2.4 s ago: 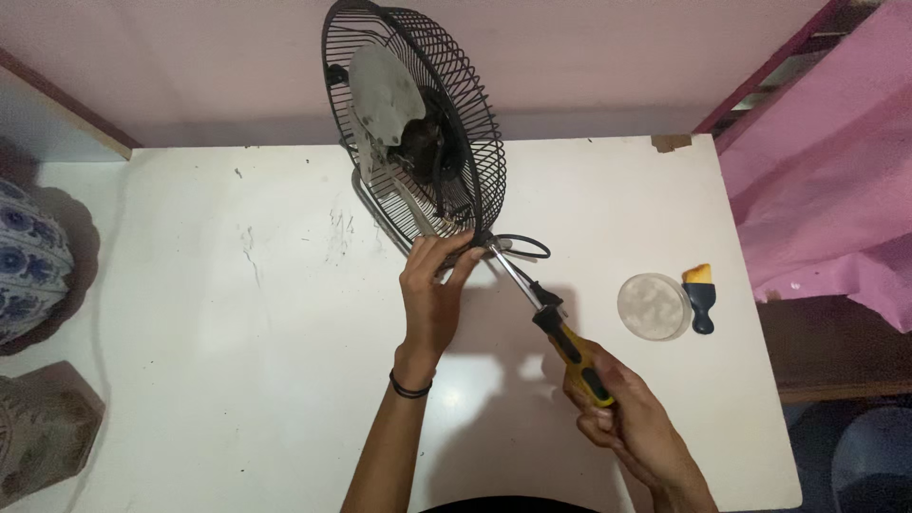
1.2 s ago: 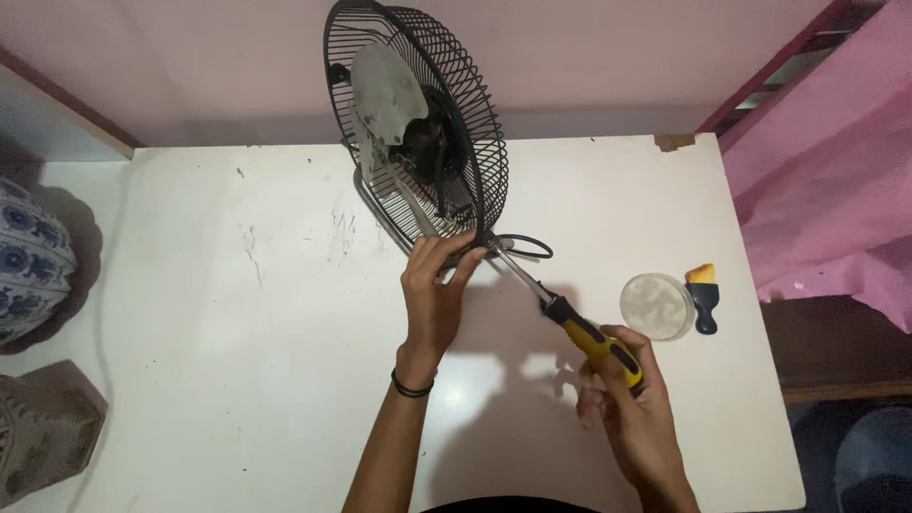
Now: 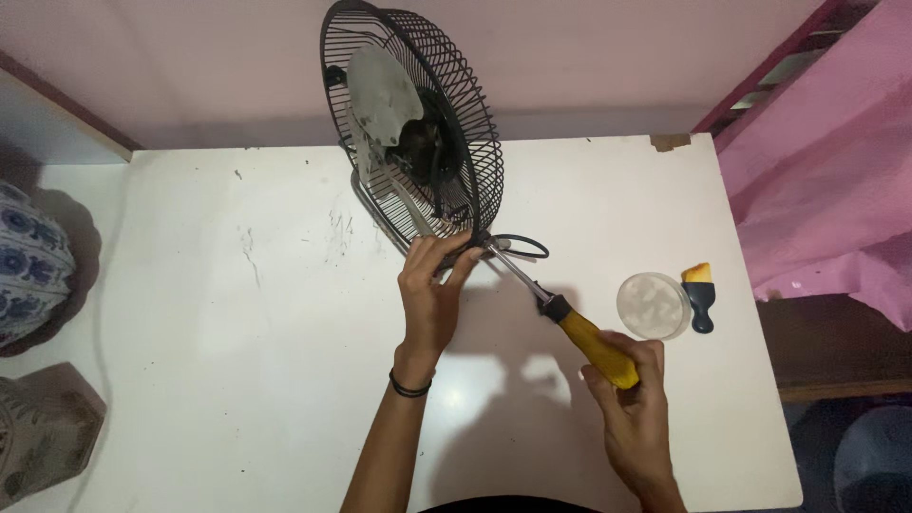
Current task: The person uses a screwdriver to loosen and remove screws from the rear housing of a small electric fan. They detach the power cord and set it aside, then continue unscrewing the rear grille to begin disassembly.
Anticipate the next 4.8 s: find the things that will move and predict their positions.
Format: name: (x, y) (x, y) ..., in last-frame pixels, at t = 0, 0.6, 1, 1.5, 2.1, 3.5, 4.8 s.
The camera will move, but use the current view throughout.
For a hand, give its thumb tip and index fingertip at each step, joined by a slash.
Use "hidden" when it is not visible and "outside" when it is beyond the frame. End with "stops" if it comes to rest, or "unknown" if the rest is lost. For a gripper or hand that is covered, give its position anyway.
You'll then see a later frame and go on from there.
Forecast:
right hand: (589, 369)/(603, 334) (619, 356)/(608, 337) (602, 370)/(621, 338) (583, 376)/(614, 346) (595, 371)/(626, 340) (585, 376)/(616, 348) (587, 367)/(619, 339)

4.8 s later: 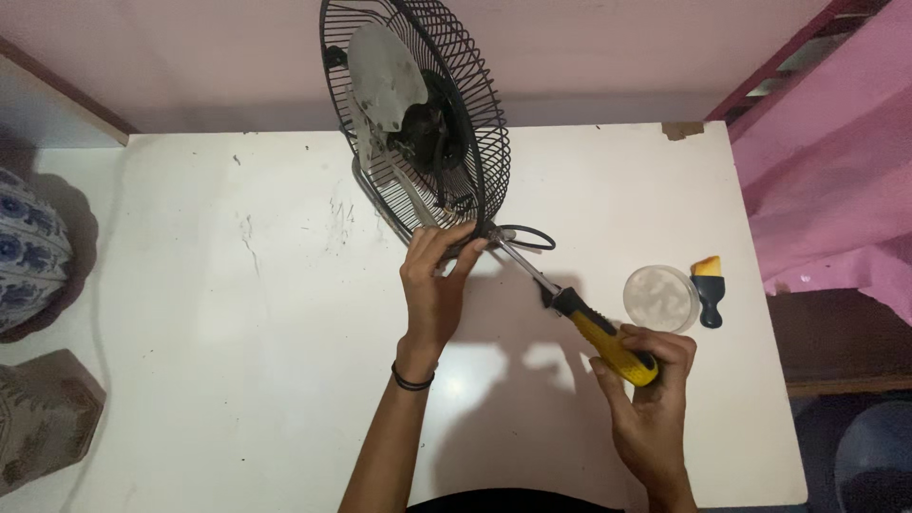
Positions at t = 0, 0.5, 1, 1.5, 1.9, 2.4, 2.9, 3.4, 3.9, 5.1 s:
left hand: (485, 243)/(478, 223) (485, 244)/(476, 224) (485, 243)/(477, 224) (484, 242)/(476, 222) (484, 243)/(478, 223) (486, 243)/(477, 223) (476, 244)/(467, 230) (481, 249)/(472, 235) (491, 268)/(492, 257) (485, 243)/(483, 219)
right hand: (596, 364)/(630, 336) (621, 355)/(636, 330) (601, 361)/(638, 335) (622, 360)/(645, 330) (602, 366)/(637, 328) (619, 358)/(640, 323) (602, 359)/(639, 335) (599, 357)/(633, 320) (596, 358)/(614, 327) (595, 352)/(605, 330)

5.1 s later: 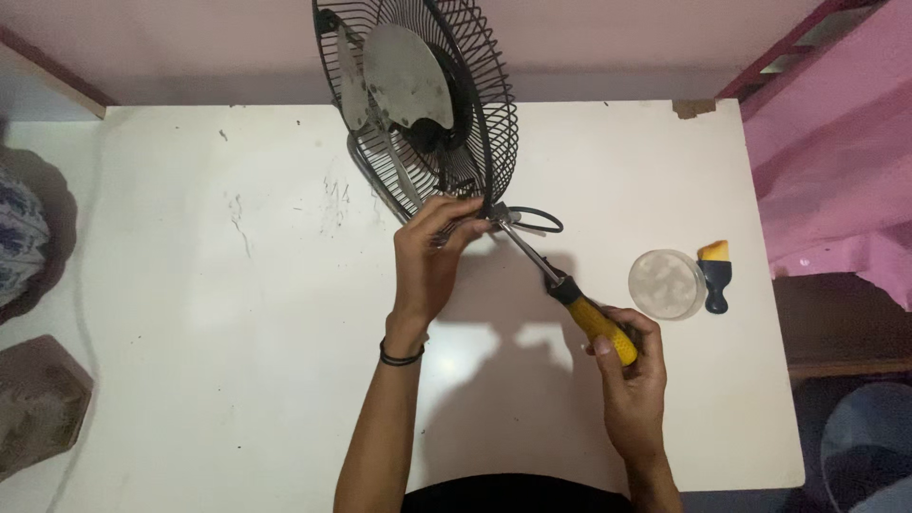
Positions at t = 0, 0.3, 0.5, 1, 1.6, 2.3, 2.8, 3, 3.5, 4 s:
left hand: (487, 226)/(486, 201) (473, 223)/(472, 202) (470, 222)/(468, 202) (477, 230)/(472, 208) (477, 235)/(495, 204) (484, 241)/(496, 206) (478, 246)/(501, 227) (483, 244)/(496, 226) (493, 243)/(494, 212) (492, 239)/(486, 210)

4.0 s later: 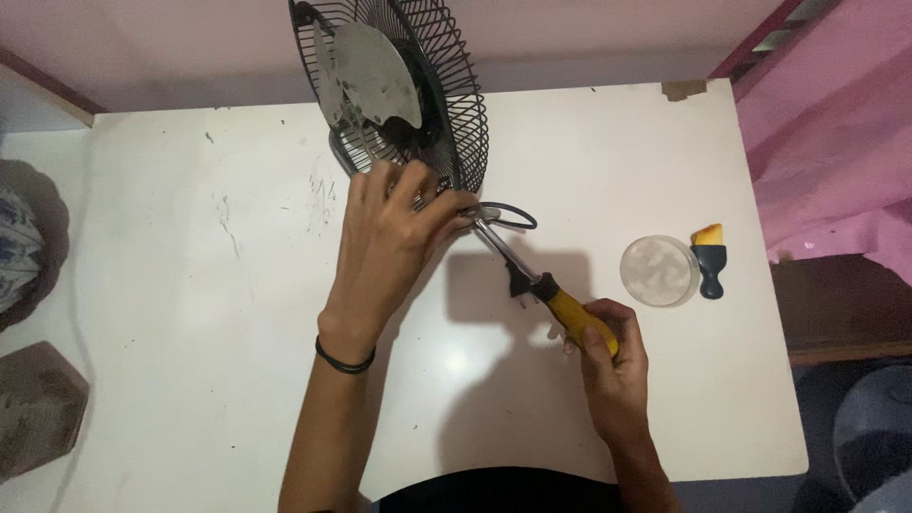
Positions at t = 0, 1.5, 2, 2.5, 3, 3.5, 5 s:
yellow and black screwdriver: (549, 291) (540, 309) (562, 292) (559, 292) (551, 285) (557, 286) (535, 287)
left hand: (472, 228)/(465, 199) (474, 219)/(472, 197) (475, 219)/(477, 197) (477, 219)/(477, 196) (472, 221)/(474, 197) (458, 228)/(439, 197) (430, 234)/(429, 184)
right hand: (589, 327)/(586, 309) (570, 372)/(583, 343) (593, 346)/(623, 315) (579, 350)/(608, 336) (579, 326)/(592, 302) (580, 332)/(607, 314) (576, 323)/(581, 307)

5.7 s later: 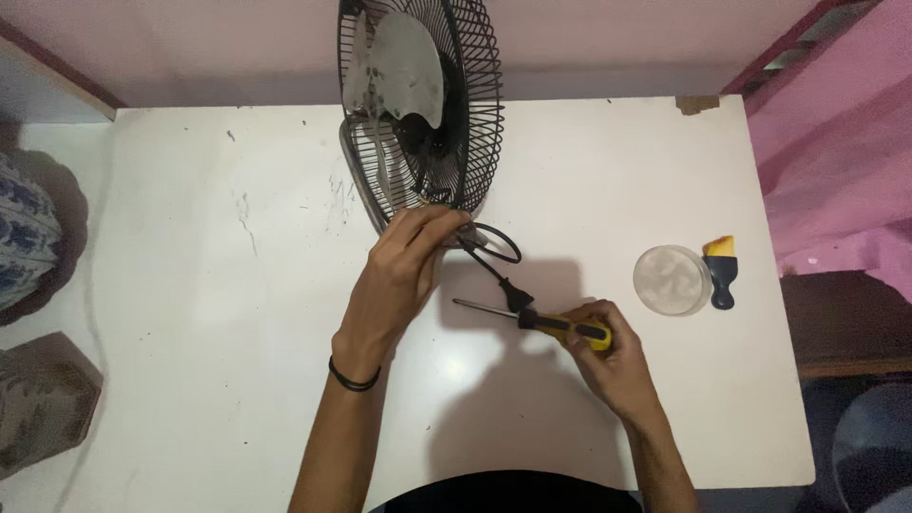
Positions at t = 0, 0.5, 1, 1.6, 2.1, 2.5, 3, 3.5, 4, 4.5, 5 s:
small black wire-grille fan: (420, 110) (428, 108) (441, 107) (440, 100) stops
yellow and black screwdriver: (534, 321) (547, 313) (581, 294) (577, 293) (570, 301) (552, 312) (566, 305) (566, 307) (570, 302) stops
left hand: (452, 238)/(466, 215) (463, 238)/(479, 208) (494, 224)/(483, 181) (502, 217)/(490, 189) (501, 218)/(492, 190) (502, 215)/(492, 188) (502, 215)/(489, 191) (504, 216)/(493, 193) (503, 215)/(491, 194) (504, 218)/(491, 194) (504, 216)/(494, 183)
right hand: (571, 335)/(573, 321) (593, 328)/(596, 314) (615, 329)/(628, 320) (607, 338)/(623, 323) (608, 356)/(621, 333) (612, 354)/(568, 330) (611, 362)/(622, 336) (566, 366)/(599, 359) (576, 371)/(612, 366) (599, 361)/(603, 326) (585, 358)/(629, 322)

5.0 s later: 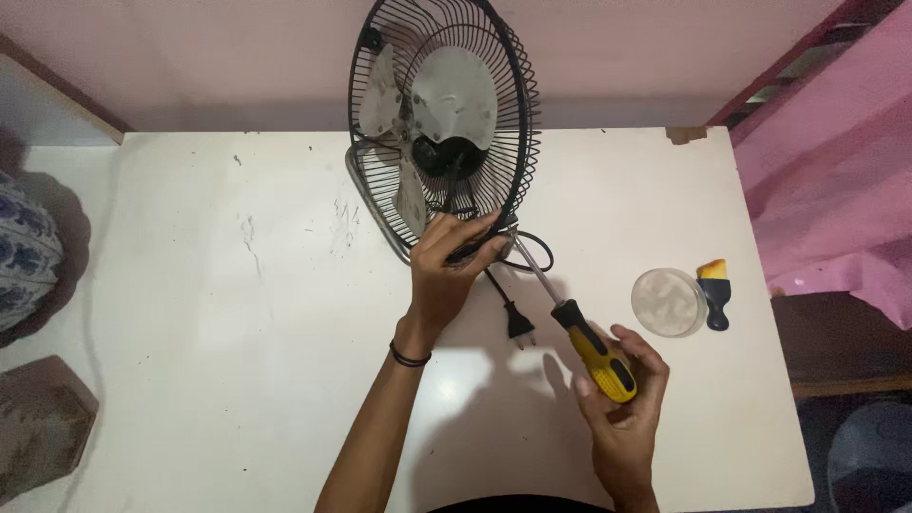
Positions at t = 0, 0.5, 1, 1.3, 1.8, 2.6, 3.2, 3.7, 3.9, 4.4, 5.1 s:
yellow and black screwdriver: (571, 319) (562, 319) (563, 317) (560, 316) (566, 316) (563, 317) (562, 318) (558, 321) (554, 326) (570, 324) (576, 319)
right hand: (583, 380)/(624, 343) (573, 378)/(607, 352) (616, 362)/(603, 335) (580, 369)/(604, 345) (591, 360)/(598, 338) (592, 362)/(595, 340) (591, 364)/(589, 345) (610, 364)/(579, 349) (602, 385)/(587, 360) (582, 395)/(630, 353) (602, 379)/(640, 343)

